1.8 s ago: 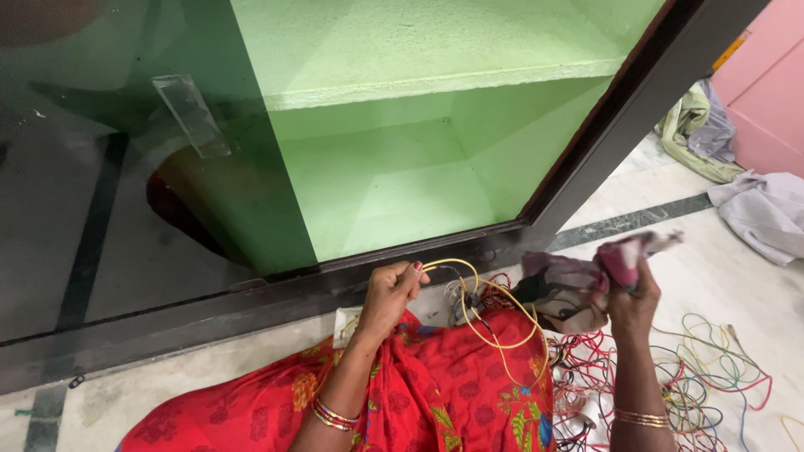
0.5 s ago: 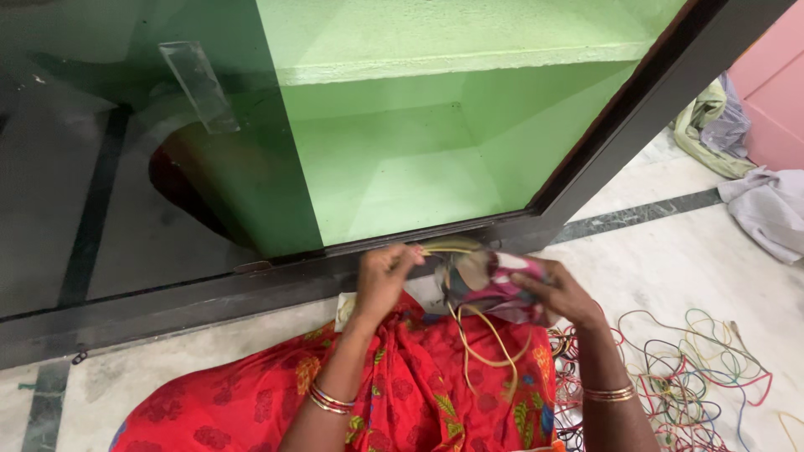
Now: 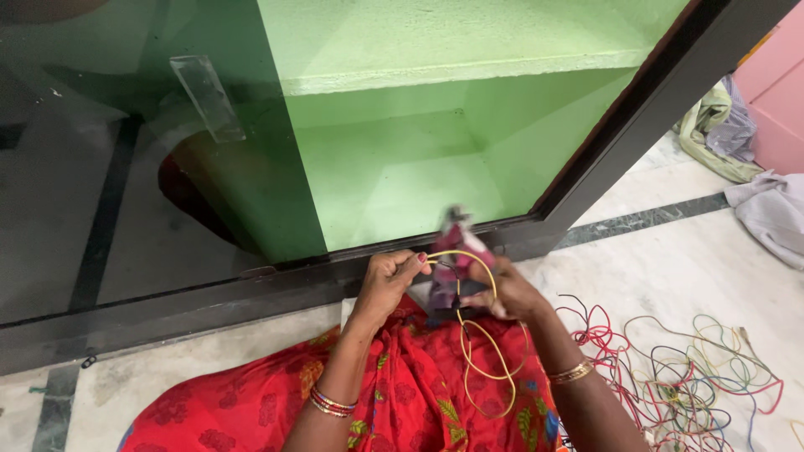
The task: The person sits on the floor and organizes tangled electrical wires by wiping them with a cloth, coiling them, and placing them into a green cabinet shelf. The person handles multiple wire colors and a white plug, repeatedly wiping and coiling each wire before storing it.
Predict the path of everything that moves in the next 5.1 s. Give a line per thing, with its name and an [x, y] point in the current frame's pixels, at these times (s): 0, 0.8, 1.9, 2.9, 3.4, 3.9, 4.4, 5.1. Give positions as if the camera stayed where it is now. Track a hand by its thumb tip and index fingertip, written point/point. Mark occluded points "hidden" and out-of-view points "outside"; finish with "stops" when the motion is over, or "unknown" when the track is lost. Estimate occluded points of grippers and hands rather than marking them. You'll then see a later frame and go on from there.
yellow wire with white plug: [467, 301] [431, 254] [446, 249] [470, 257] [474, 285] [465, 268] [414, 239] [460, 267]
purple, pink and grey patterned cloth: [457, 264] [509, 312] [626, 276] [538, 267] [486, 269] [512, 282] [602, 309] [541, 332]
left hand: [422, 256]/[427, 274] [358, 225]/[370, 239] [355, 227]/[369, 238] [439, 269]/[441, 266] [466, 292]/[467, 289] [452, 273]/[455, 279] [407, 245]/[408, 251] [447, 275]/[447, 274]
right hand: [476, 269]/[465, 261] [561, 316]/[564, 300] [664, 280]/[662, 281] [549, 266]/[548, 257] [489, 272]/[487, 268] [519, 280]/[518, 279] [642, 312]/[632, 302] [476, 278]/[475, 268]

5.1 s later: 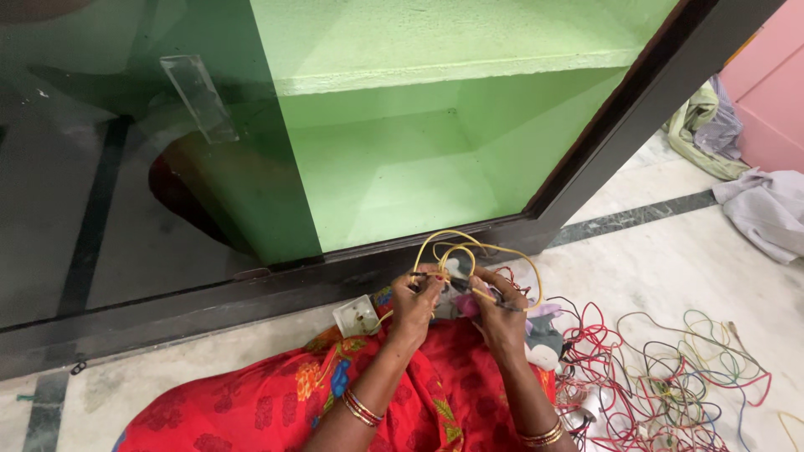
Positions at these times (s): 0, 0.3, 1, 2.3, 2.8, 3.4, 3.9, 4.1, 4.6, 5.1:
yellow wire with white plug: [456, 269] [458, 276] [455, 278] [411, 242] [414, 242] [425, 274] [401, 246] [404, 240] [342, 257] [307, 264]
purple, pink and grey patterned cloth: [538, 333] [538, 333] [538, 333] [539, 323] [527, 318] [455, 296] [507, 306] [502, 295] [495, 296] [506, 296]
left hand: [443, 277]/[443, 276] [452, 290]/[453, 284] [442, 278]/[443, 277] [392, 244]/[405, 261] [397, 242]/[399, 266] [414, 265]/[408, 289] [362, 236]/[369, 259] [379, 248]/[371, 226] [407, 256]/[411, 262] [423, 260]/[423, 242]
right hand: [472, 279]/[471, 269] [474, 283]/[476, 266] [461, 286]/[475, 283] [593, 320]/[604, 314] [534, 338]/[531, 325] [452, 290]/[450, 273] [492, 295]/[485, 279] [490, 290]/[485, 274] [471, 285]/[471, 268] [491, 282]/[482, 268]

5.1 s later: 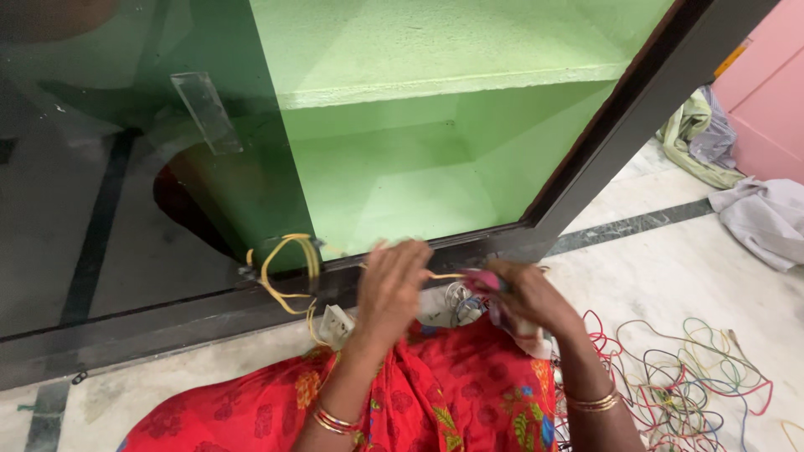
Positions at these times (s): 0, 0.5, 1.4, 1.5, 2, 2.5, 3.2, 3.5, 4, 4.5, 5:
yellow wire with white plug: [308, 270] [318, 273] [282, 294] [284, 293] [279, 310] [298, 312] [321, 334] [388, 355] [476, 353] [495, 373] [474, 319]
purple, pink and grey patterned cloth: [502, 301] [511, 310] [603, 335] [604, 335] [618, 359] [546, 240] [487, 246] stops
left hand: [422, 266]/[422, 248] [413, 271]/[416, 271] [329, 244]/[340, 251] [327, 242]/[338, 248] [308, 241]/[320, 243] [353, 244]/[363, 247] [437, 301]/[440, 308] [400, 274]/[401, 270] [355, 359]/[364, 322] [403, 251]/[368, 194] [392, 245]/[418, 233]
right hand: [489, 289]/[480, 275] [503, 289]/[498, 278] [655, 310]/[654, 301] [665, 317]/[668, 316] [683, 344]/[693, 358] [564, 210]/[566, 212] [450, 236]/[428, 239] [467, 254]/[443, 264] [605, 275]/[566, 269] [669, 340]/[627, 325] [607, 230]/[592, 225]

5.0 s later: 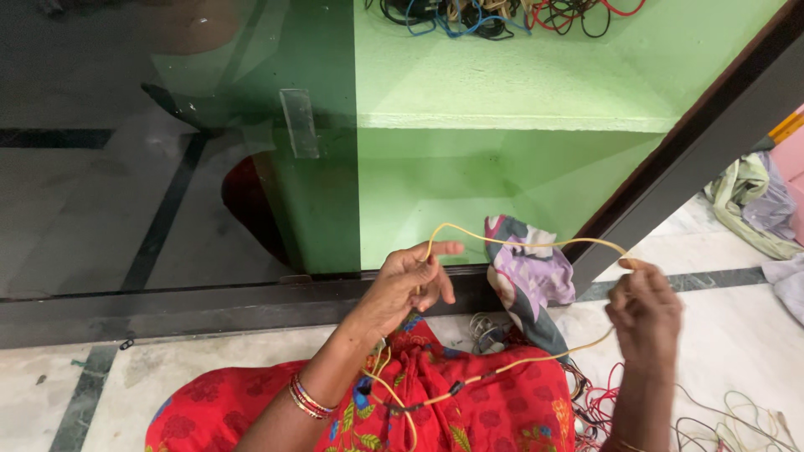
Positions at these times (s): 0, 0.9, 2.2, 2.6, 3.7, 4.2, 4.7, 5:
yellow wire with white plug: [502, 339] [439, 354] [449, 346] [448, 349] [441, 356] [467, 352] [490, 349] [483, 340]
left hand: [436, 258]/[460, 251] [446, 272]/[448, 247] [443, 247]/[462, 226] [431, 242]/[451, 237] [438, 267]/[448, 273] [479, 313]/[478, 302] [497, 349]/[498, 358] [489, 331]/[487, 343]
right hand: [639, 273]/[625, 266] [487, 382]/[473, 371] [492, 339]/[478, 300] [483, 376]/[468, 362] [478, 419]/[462, 400] [511, 412]/[511, 404] [568, 323]/[564, 317] [526, 324]/[528, 304]

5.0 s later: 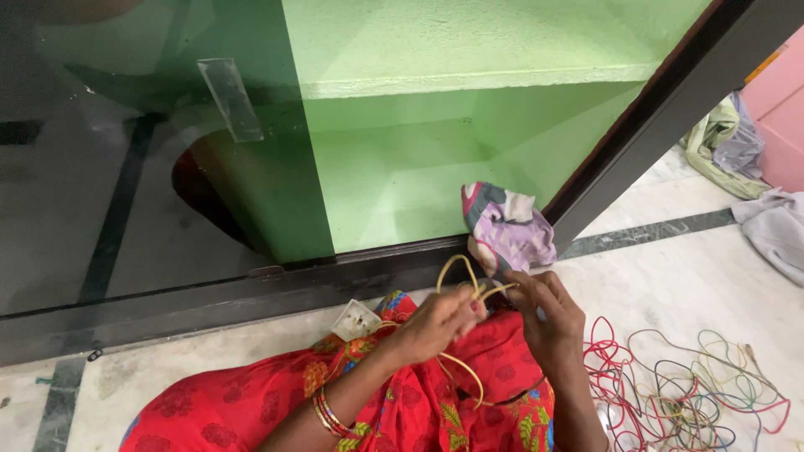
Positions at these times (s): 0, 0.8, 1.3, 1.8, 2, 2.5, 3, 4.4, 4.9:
yellow wire with white plug: [471, 314] [441, 321] [442, 326] [477, 326] [483, 314] [442, 301] [433, 280] [426, 258] [436, 227]
left hand: [476, 304]/[476, 316] [407, 246]/[420, 247] [453, 274]/[455, 272] [488, 318]/[489, 328] [484, 315]/[499, 326] [439, 269]/[457, 281] [419, 251]/[433, 252] [409, 259]/[417, 278] [428, 222]/[436, 247]
right hand: [514, 294]/[515, 274] [514, 339]/[499, 344] [527, 349]/[508, 358] [558, 264]/[548, 271] [520, 246]/[514, 256] [467, 267]/[458, 248] [443, 307]/[447, 303] [463, 242]/[474, 227] [481, 284]/[478, 286]

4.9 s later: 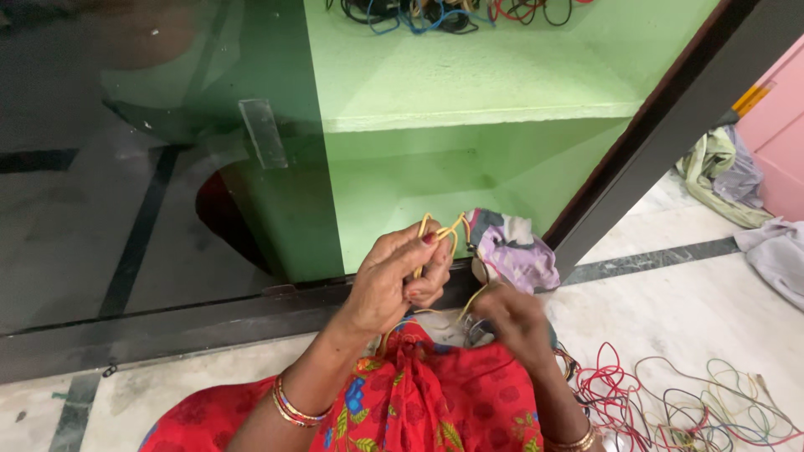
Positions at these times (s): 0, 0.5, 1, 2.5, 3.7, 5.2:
yellow wire with white plug: [437, 245] [417, 226] [407, 247] [440, 251] [447, 267] [411, 258]
left hand: [429, 236]/[436, 259] [399, 199]/[426, 210] [412, 209]/[423, 207] [438, 225]/[458, 245] [431, 263]/[441, 289] [429, 228]/[430, 229]
right hand: [480, 302]/[477, 305] [428, 273]/[428, 255] [437, 348]/[443, 339] [465, 277]/[475, 251] [486, 256]/[488, 273] [440, 355]/[436, 332]

